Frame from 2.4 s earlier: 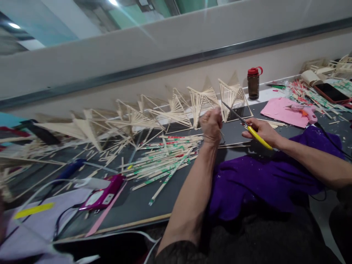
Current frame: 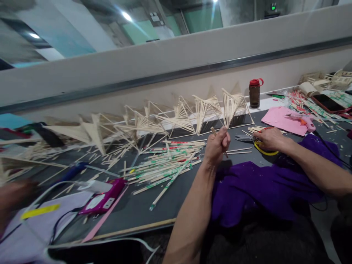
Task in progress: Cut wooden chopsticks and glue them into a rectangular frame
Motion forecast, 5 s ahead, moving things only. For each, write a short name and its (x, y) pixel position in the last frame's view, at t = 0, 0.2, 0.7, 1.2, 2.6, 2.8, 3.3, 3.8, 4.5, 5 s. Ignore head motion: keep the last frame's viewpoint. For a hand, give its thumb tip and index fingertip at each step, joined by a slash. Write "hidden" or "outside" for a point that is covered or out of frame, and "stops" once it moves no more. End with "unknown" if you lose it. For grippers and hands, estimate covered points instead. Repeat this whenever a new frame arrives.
small bunch of wooden chopsticks: (219, 142) (217, 141) (206, 144) (203, 142) (223, 140) (222, 138) (226, 138) (229, 139) (231, 136) (230, 135)
pair of wooden chopsticks: (238, 151) (238, 151) (238, 151) (229, 143) (229, 142) (227, 137) (230, 136) hidden hidden hidden
left hand: (227, 126)/(224, 146) (220, 122)/(220, 145) (199, 117)/(203, 138) (200, 119)/(204, 138) (228, 126)/(232, 132) (227, 125)/(231, 129) (232, 129)/(239, 132) (237, 132)/(243, 138) (230, 131)/(231, 128) (232, 132)/(233, 129)
right hand: (260, 143)/(257, 138) (260, 143)/(258, 139) (243, 149)/(243, 150) (247, 147)/(245, 146) (235, 150)/(233, 149) (236, 149)/(232, 149) (234, 147)/(232, 147) (235, 149)/(232, 150) (234, 151)/(235, 155) (234, 151)/(233, 154)

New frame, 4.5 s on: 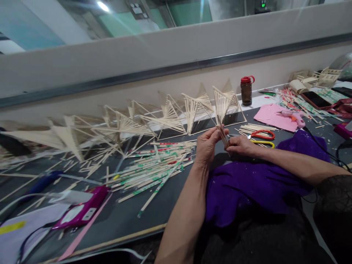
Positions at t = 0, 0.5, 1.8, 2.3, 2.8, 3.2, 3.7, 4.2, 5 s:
scissors with yellow and red handles: (255, 137) (255, 137) (255, 137) (255, 137) (253, 139) (252, 127) (244, 116) (240, 132) (234, 136)
small bunch of wooden chopsticks: (223, 135) (222, 134) (218, 134) (221, 137) (220, 136) (216, 136) (211, 136) (207, 129) (209, 132)
left hand: (221, 130)/(222, 127) (223, 130)/(224, 127) (220, 127)/(221, 126) (221, 127)/(223, 127) (220, 127)/(221, 127) (215, 126)/(216, 126) (211, 126)/(213, 125) (208, 128)/(212, 126) (211, 132)/(215, 131)
right hand: (227, 150)/(228, 154) (227, 150)/(225, 154) (236, 138)/(237, 141) (246, 126)/(245, 129) (260, 137)/(258, 135) (256, 123)/(254, 118) (248, 130)/(240, 114) (240, 146)/(235, 125) (233, 151)/(231, 129)

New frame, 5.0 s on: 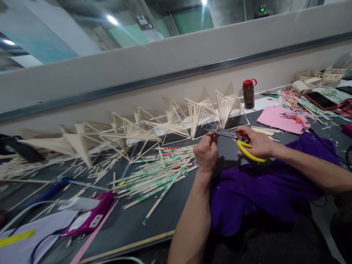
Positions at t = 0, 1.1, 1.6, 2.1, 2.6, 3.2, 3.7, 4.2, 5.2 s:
small bunch of wooden chopsticks: (213, 136) (221, 137) (221, 136) (222, 134) (221, 137) stops
left hand: (215, 136)/(219, 135) (221, 137)/(222, 139) (222, 138)/(224, 140) (223, 138)/(227, 139) (216, 135)/(220, 132) (224, 139)/(224, 140) stops
right hand: (238, 155)/(235, 133) (242, 150)/(234, 139) (244, 149)/(236, 140) (244, 148)/(236, 139) (247, 149)/(238, 138) (243, 151)/(237, 141) (240, 152)/(237, 137) (240, 152)/(237, 133) (240, 152)/(237, 133)

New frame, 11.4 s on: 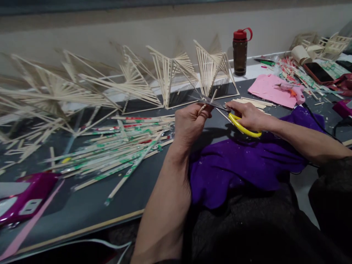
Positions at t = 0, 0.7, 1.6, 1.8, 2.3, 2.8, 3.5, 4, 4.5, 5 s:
scissors with yellow and red handles: (230, 114) (232, 104) (235, 109) (230, 120) (229, 109) (227, 113) (261, 109) (256, 119) (248, 119) (238, 120)
small bunch of wooden chopsticks: (204, 107) (188, 113) (186, 117) (185, 118) (182, 115) (184, 114) (181, 116) (183, 114) (181, 112) (187, 109)
single wooden chopstick: (227, 118) (227, 118) (227, 118) (227, 118) (218, 117) (209, 116) (246, 109) hidden hidden hidden
left hand: (208, 108)/(211, 117) (179, 89)/(191, 93) unknown
right hand: (229, 120)/(224, 113) (228, 116)/(229, 106) (233, 116)/(231, 108) (233, 122)/(229, 116) (232, 117)/(226, 108) (226, 124)/(223, 111) (265, 109)/(263, 105) (258, 122)/(254, 116) (251, 122)/(246, 113) (239, 126)/(236, 117)

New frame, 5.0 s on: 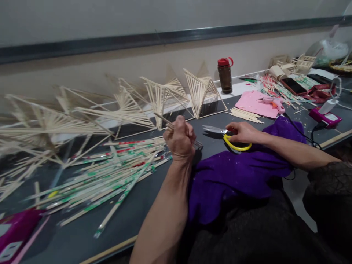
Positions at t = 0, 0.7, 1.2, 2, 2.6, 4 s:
small bunch of wooden chopsticks: (178, 131) (179, 131) (188, 128) (197, 124) (200, 125) (204, 127)
left hand: (182, 113)/(187, 134) (183, 113)/(187, 134) (204, 125)/(196, 137) (206, 130)/(207, 126) (208, 132)/(209, 131) (211, 132)/(212, 131)
right hand: (230, 139)/(226, 131) (232, 139)/(230, 133) (187, 131)/(185, 125) (191, 114)/(192, 117) (191, 119)/(191, 120) (193, 120)/(197, 122)

